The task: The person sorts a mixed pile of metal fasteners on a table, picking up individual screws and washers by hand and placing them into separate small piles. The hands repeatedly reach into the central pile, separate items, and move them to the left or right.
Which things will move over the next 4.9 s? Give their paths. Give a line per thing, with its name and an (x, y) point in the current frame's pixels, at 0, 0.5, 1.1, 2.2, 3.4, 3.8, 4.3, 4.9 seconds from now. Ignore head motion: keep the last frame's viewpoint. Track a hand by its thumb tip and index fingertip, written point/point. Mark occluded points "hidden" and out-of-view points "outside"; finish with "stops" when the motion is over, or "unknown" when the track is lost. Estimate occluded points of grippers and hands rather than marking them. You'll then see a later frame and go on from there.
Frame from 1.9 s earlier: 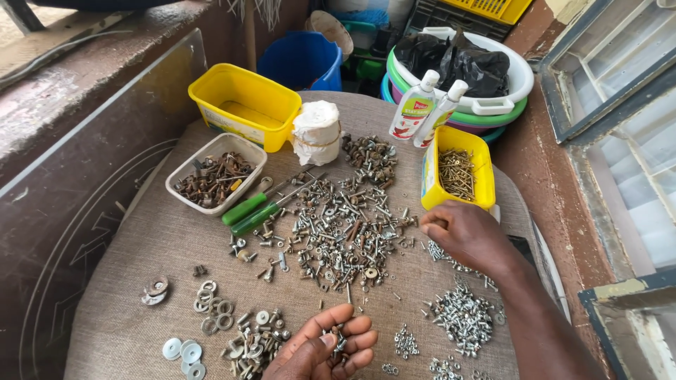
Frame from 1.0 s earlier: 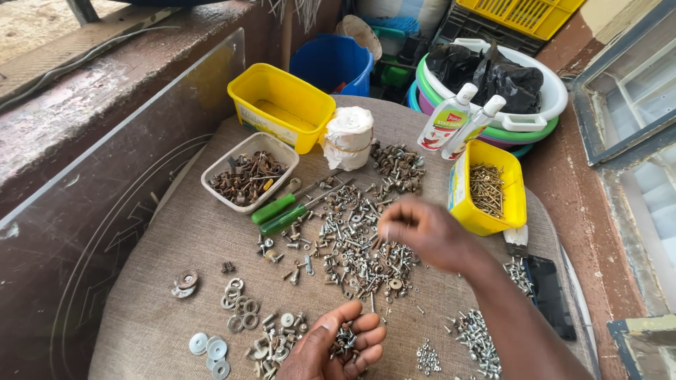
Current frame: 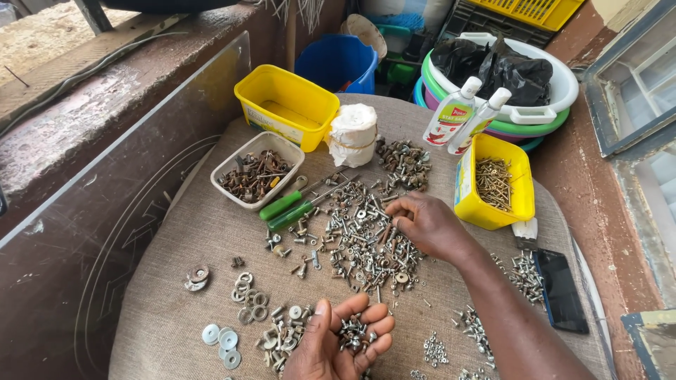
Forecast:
handful of small screws: (354, 335) (356, 342) (357, 344) (361, 350) stops
left hand: (320, 304)/(367, 300) (328, 310)/(370, 308) (334, 314)/(371, 311) (338, 318)/(373, 316) (345, 323)/(372, 318) (344, 322)/(371, 317) (345, 326)/(370, 318) (353, 331)/(377, 318)
right hand: (396, 222)/(388, 219) (384, 226)/(383, 224) (390, 211)/(366, 197) (377, 198)/(370, 199) (366, 188)/(367, 195) (362, 191)/(356, 193) (367, 189)/(362, 188) (374, 183)/(362, 177)

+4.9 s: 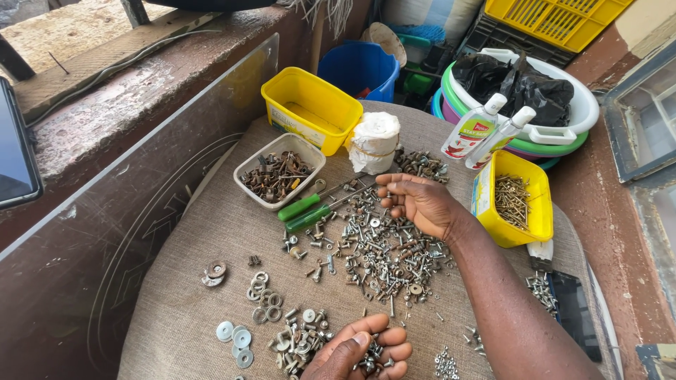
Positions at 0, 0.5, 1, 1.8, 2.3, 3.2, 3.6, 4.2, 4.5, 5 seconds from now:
handful of small screws: (372, 356) (372, 355) (357, 329) (364, 334) (360, 328) (368, 337) (370, 340) stops
small silver screw: (389, 194) (371, 199) (372, 286) hidden hidden hidden hidden hidden hidden hidden
short metal screw: hidden hidden hidden hidden hidden hidden hidden hidden (360, 203) (398, 192)
left hand: (363, 332)/(386, 321) (361, 329)/(384, 322) (335, 304)/(371, 294) (348, 312)/(375, 302) (341, 303)/(370, 295) (357, 317)/(376, 305) (358, 318)/(379, 308) (360, 322)/(381, 310) (363, 328)/(383, 311) (357, 322)/(379, 310)
right hand: (390, 188)/(378, 181) (371, 197)/(375, 206) (377, 286)/(374, 290) (367, 188)/(374, 193) (373, 221)/(372, 224) (385, 209)/(376, 210) (382, 206)/(374, 209) (380, 204)/(363, 205) (360, 203)/(361, 206) (402, 190)/(396, 185)

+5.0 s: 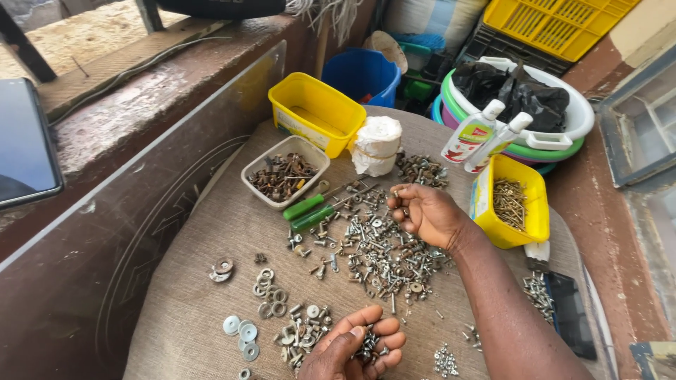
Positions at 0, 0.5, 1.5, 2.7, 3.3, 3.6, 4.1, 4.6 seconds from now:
short metal screw: (397, 196) (400, 203) (492, 273) hidden hidden hidden hidden hidden
right hand: (401, 195)/(395, 190) (414, 212)/(393, 193) (497, 275)/(493, 271) (403, 268)/(407, 273) (394, 239)/(390, 226) (392, 241)/(386, 240) (381, 242)/(383, 237) (388, 256)/(391, 254)

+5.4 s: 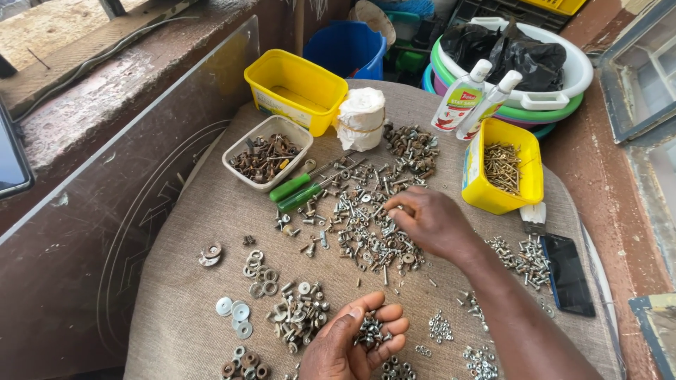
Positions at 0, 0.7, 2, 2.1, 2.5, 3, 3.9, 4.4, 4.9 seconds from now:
small steel screw: hidden hidden (374, 228) (372, 229) (385, 265) hidden hidden hidden hidden
left hand: (357, 308)/(379, 299) (361, 312)/(383, 303) (365, 312)/(388, 303) (364, 312)/(386, 303) (355, 299)/(382, 288) (360, 307)/(384, 298) (368, 316)/(387, 302) stops
right hand: (394, 210)/(386, 209) (386, 225)/(380, 225) (378, 231)/(374, 228) (377, 226)/(377, 227) (396, 268)/(386, 266) (387, 236)/(384, 233) (394, 227)/(382, 224) (386, 226)/(386, 228) (384, 222)/(389, 229)

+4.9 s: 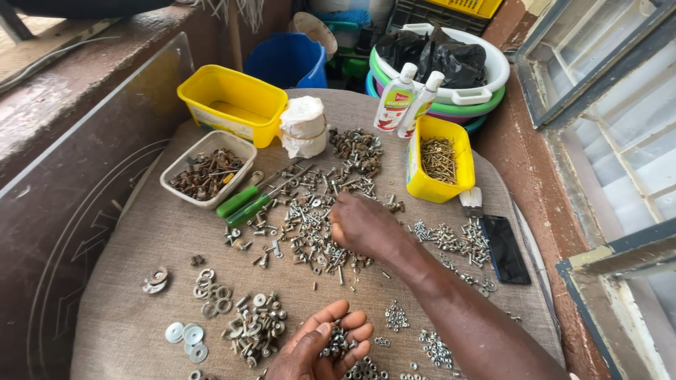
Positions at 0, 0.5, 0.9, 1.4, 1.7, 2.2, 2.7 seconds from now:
right hand: (338, 227)/(343, 234) (338, 226)/(341, 232) (332, 226)/(338, 231) (345, 220)/(333, 223) (341, 222)/(342, 234) (329, 226)/(344, 237) (336, 218)/(336, 224)

